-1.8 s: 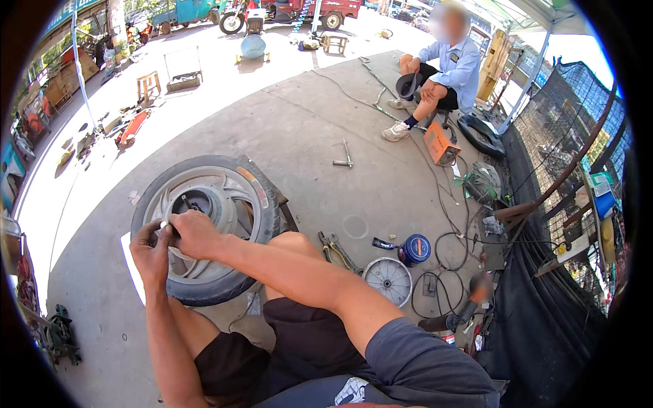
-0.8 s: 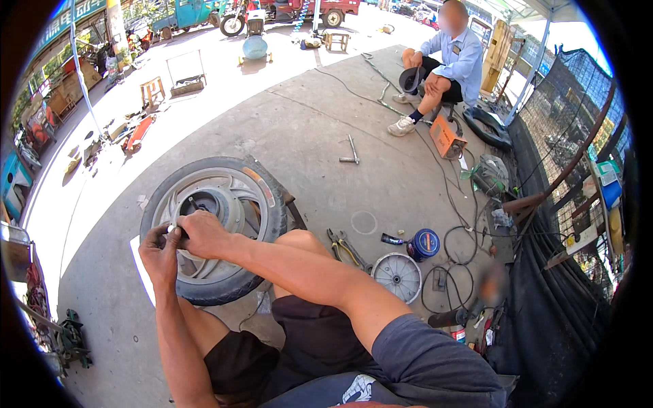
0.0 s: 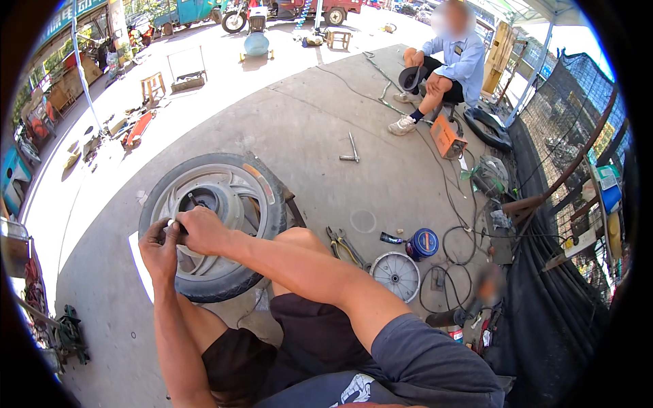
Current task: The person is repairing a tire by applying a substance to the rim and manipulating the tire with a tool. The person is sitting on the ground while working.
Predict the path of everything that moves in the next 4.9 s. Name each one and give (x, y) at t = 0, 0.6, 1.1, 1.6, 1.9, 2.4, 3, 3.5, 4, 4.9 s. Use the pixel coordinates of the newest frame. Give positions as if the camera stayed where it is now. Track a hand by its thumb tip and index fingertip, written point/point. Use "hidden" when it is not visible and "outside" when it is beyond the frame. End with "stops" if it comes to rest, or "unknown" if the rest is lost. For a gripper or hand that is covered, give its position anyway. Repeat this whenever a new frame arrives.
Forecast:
cream-handled screwdriver: (172, 224) (173, 225) (172, 225) (171, 224) (174, 223) (173, 225) (172, 224) (176, 220) (181, 222) (193, 192)
left hand: (174, 225)/(169, 221) (174, 226)/(170, 222) (173, 226)/(170, 220) (174, 225)/(170, 219) (175, 226)/(171, 221) (176, 227)/(171, 221) (172, 226)/(169, 221) (177, 220)/(175, 217) (158, 214)/(169, 224) (169, 237)/(171, 225)
right hand: (177, 237)/(184, 231) (178, 235)/(185, 230) (177, 236)/(184, 229) (175, 236)/(182, 229) (178, 233)/(186, 227) (179, 235)/(186, 230) (178, 237)/(183, 231) (180, 234)/(189, 227) (181, 236)/(191, 227) (184, 206)/(190, 203)

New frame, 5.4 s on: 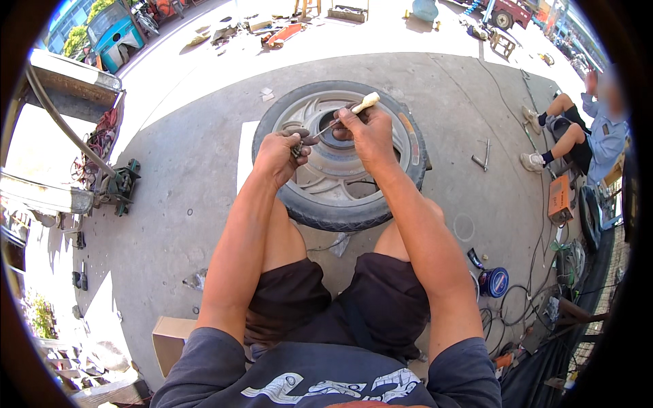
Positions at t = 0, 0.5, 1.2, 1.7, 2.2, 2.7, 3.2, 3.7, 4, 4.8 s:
cream-handled screwdriver: (357, 108) (362, 106) (360, 105) (354, 108) (350, 108) (338, 104) (316, 105) (303, 114) (299, 116) (284, 116)
left hand: (298, 133)/(306, 132) (306, 132)/(317, 136) (304, 127)/(311, 133) (303, 128)/(308, 140) (304, 128)/(307, 141) (298, 135)/(307, 140) (298, 140)/(302, 135) (294, 148)/(302, 142) (293, 150)/(298, 144) (289, 137)/(283, 141)
right hand: (343, 110)/(342, 112) (348, 106)/(345, 109) (346, 106)/(343, 109) (336, 112)/(334, 115) (333, 112)/(334, 114) (322, 111)/(328, 113) (305, 116)/(316, 112) (296, 125)/(306, 119) (296, 129)/(304, 123) (284, 128)/(293, 117)

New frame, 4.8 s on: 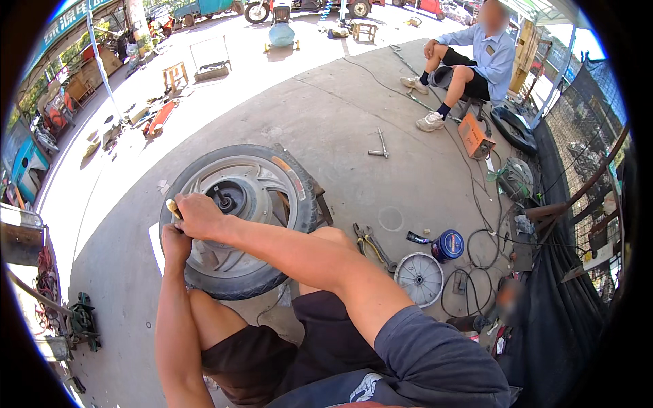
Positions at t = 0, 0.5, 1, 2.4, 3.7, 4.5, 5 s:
right hand: (179, 222)/(182, 207) (176, 217)/(174, 206) (178, 215)/(166, 200) (186, 216)/(183, 204) (177, 219)/(175, 205) stops

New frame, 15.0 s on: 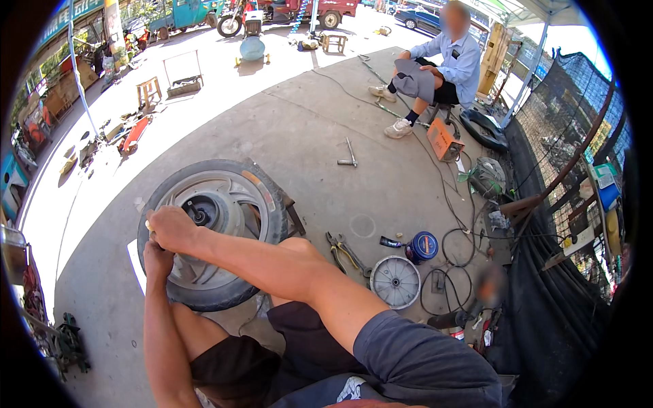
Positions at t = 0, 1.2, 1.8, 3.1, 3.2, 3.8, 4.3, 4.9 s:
cream-handled screwdriver: (149, 226) (151, 228) (152, 224) (150, 226) (151, 227) (150, 227) (148, 230) (183, 166)
left hand: (174, 243)/(168, 242) (172, 245)/(167, 245) (175, 244)/(168, 246) (173, 244)/(167, 242) (174, 243)/(167, 240) (174, 244)/(167, 241) (170, 243)/(167, 246) (157, 235)/(162, 232)
right hand: (156, 235)/(155, 225) (158, 237)/(155, 224) (157, 232)/(157, 220) (156, 239)/(156, 225) (157, 238)/(155, 226) (156, 236)/(156, 224) (159, 242)/(156, 228) (177, 175)/(185, 167)

